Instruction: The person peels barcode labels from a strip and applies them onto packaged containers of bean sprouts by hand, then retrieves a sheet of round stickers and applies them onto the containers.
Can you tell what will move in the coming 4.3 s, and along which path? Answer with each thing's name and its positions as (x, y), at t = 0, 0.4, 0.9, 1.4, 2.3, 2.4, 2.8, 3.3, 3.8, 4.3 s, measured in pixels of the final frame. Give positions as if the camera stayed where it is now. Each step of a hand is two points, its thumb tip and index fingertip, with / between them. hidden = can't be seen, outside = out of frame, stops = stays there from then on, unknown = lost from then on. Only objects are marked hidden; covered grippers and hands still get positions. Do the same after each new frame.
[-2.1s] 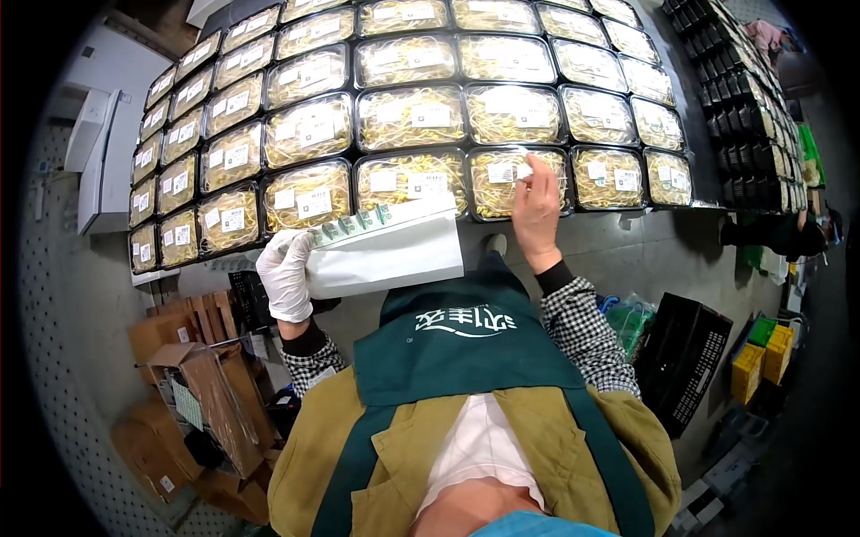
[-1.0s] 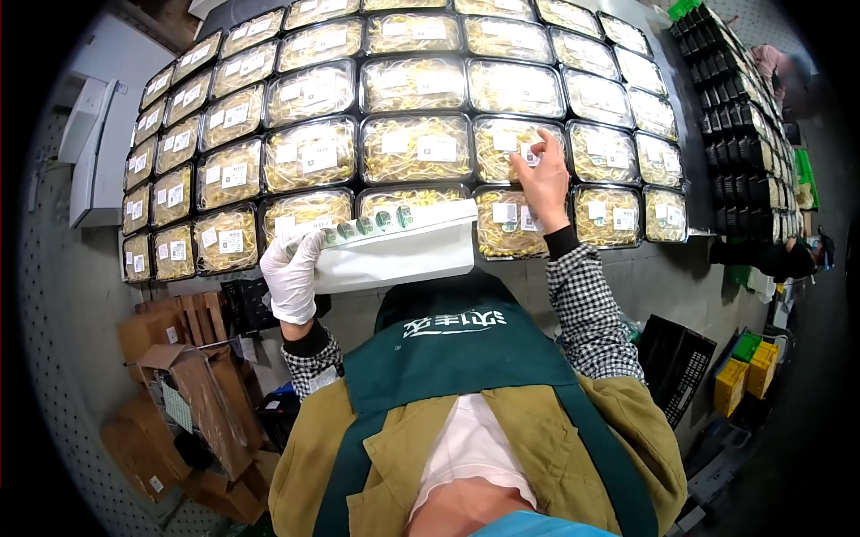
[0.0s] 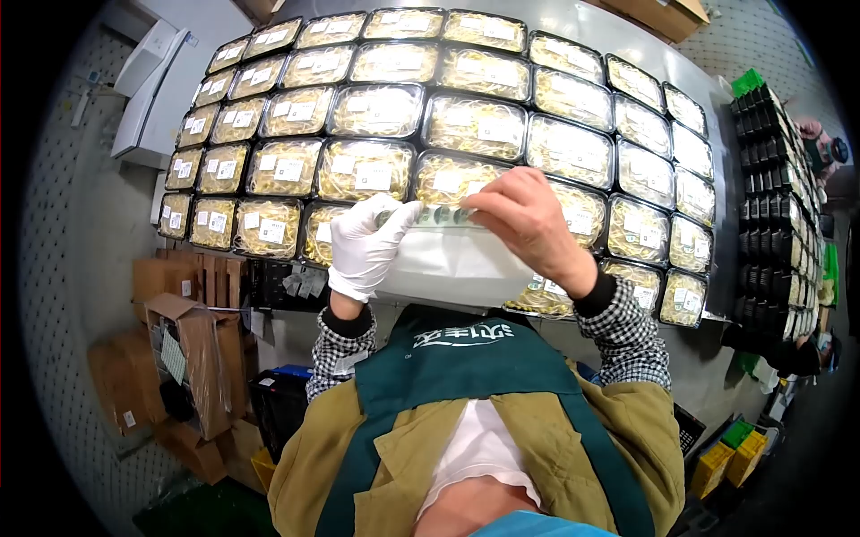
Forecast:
nearly empty white sticker backing sheet: (450, 255) (470, 256) (462, 240) (447, 240) (400, 246) (374, 259) (284, 342) (288, 320) (296, 289) (308, 269)
left hand: (415, 209)/(411, 213) (409, 211)/(406, 219) (391, 210)/(388, 216) (373, 223)/(372, 226) (334, 228)/(326, 206) (314, 229)/(309, 216) (251, 302)/(252, 308) (233, 291)/(242, 301) (240, 260)/(250, 261) (265, 253)/(272, 247)
right hand: (478, 215)/(471, 203) (576, 93)/(582, 85) (583, 83)/(589, 68) (567, 55)/(577, 43) (407, 101)/(404, 103) (388, 201)/(388, 189) (263, 309)/(246, 280) (370, 94)/(375, 82) (485, 71)/(493, 47) (467, 130)/(482, 113)

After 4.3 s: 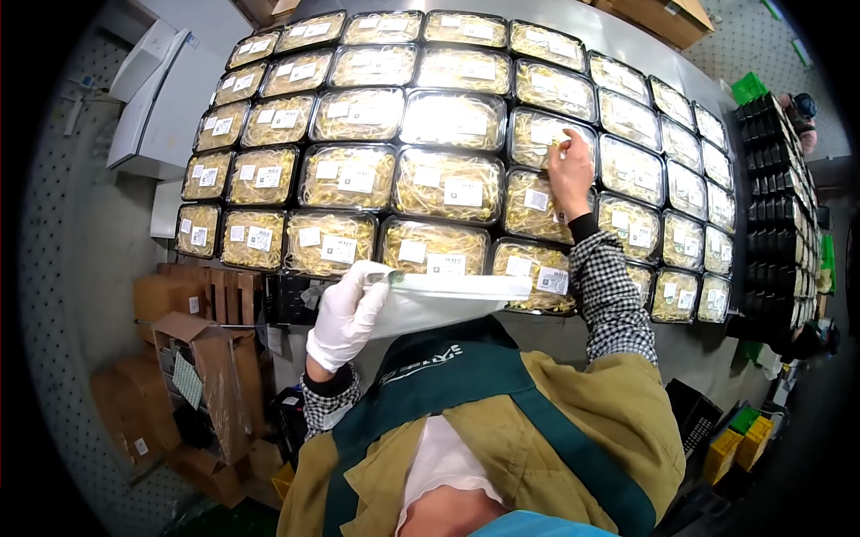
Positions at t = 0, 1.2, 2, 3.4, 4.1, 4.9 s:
nearly empty white sticker backing sheet: (441, 299) (382, 364) (379, 400) (597, 405) hidden hidden
left hand: (382, 283)/(386, 274) (337, 343)/(337, 341) (334, 382)/(337, 378) (577, 415)/(577, 409) (567, 409)/(566, 407) (505, 438)/(502, 439)
right hand: (553, 149)/(566, 133) (563, 236)/(569, 237) (543, 213)/(565, 219) (587, 412)/(588, 412) (605, 388)/(598, 393) (546, 382)/(546, 388)

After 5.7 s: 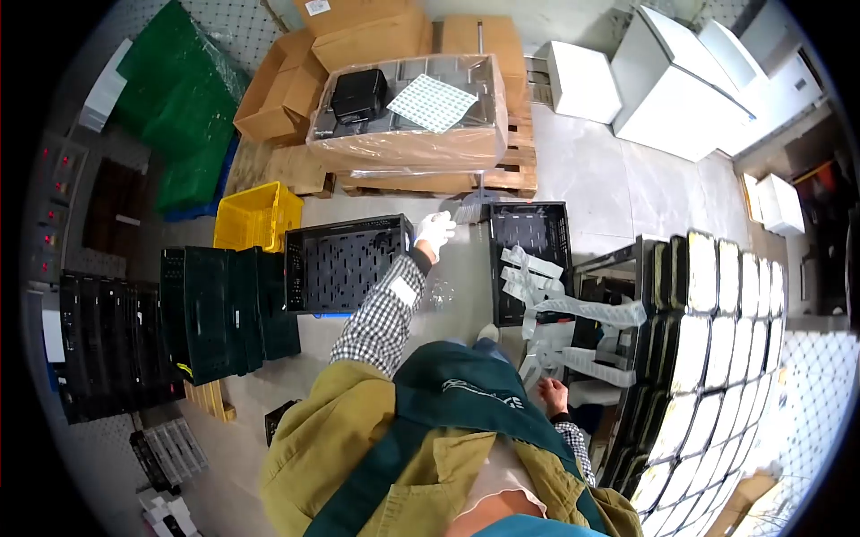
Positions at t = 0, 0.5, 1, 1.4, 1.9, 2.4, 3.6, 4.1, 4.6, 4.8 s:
full sheet of round green stickers: (431, 102) (433, 102) (526, 113) (625, 152) (728, 332) (684, 426) (676, 440) (697, 455) (724, 445) (734, 443)
left hand: (445, 214)/(451, 215) (435, 144)/(437, 146) (483, 158)/(490, 153) (561, 160)/(576, 114) (704, 284)/(706, 284) (687, 375)/(674, 375) (693, 412)/(706, 406) (714, 431)/(729, 421) (740, 422)/(751, 413) (744, 414)/(754, 410)
right hand: (546, 376)/(541, 379) (549, 352)/(545, 356) (596, 184)/(569, 183) (665, 187)/(656, 186) (713, 376)/(705, 378) (684, 394)/(705, 389) (657, 498)/(670, 507) (687, 484)/(690, 488) (716, 464)/(712, 464) (722, 456)/(716, 453)

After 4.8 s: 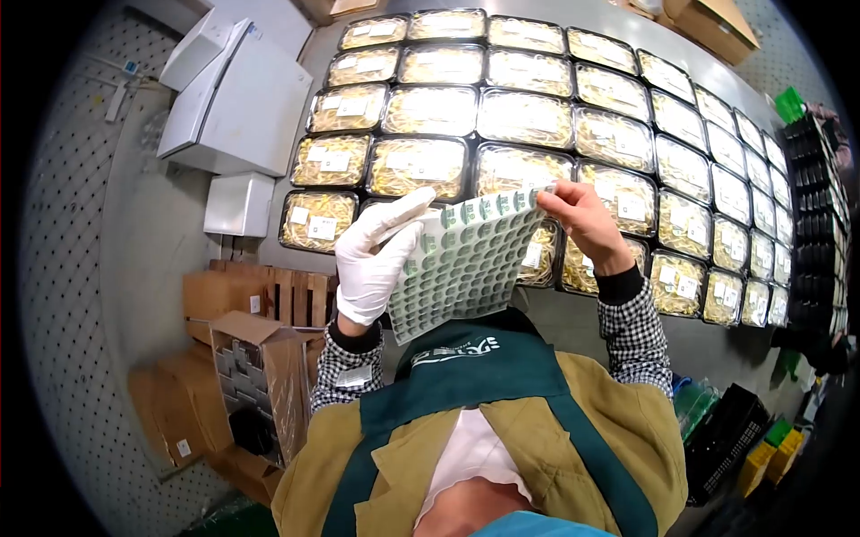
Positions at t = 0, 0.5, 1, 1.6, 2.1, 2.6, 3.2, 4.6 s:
full sheet of round green stickers: (461, 258) (467, 260) (463, 247) (466, 215) (467, 194) (464, 186) (455, 212) (434, 277)
left hand: (417, 230)/(417, 197) (418, 223)/(422, 216) (393, 213)/(394, 218) (382, 210)/(379, 217) (379, 200)/(375, 211) (373, 199)/(372, 204) (359, 227)/(357, 235) (395, 263)/(390, 257)
right hand: (546, 190)/(538, 201) (480, 229)/(469, 175) (604, 91)/(618, 75) (609, 52)/(624, 49) (588, 36)/(597, 36) (525, 33)/(531, 37) (528, 33)/(534, 35) (466, 222)/(465, 222)

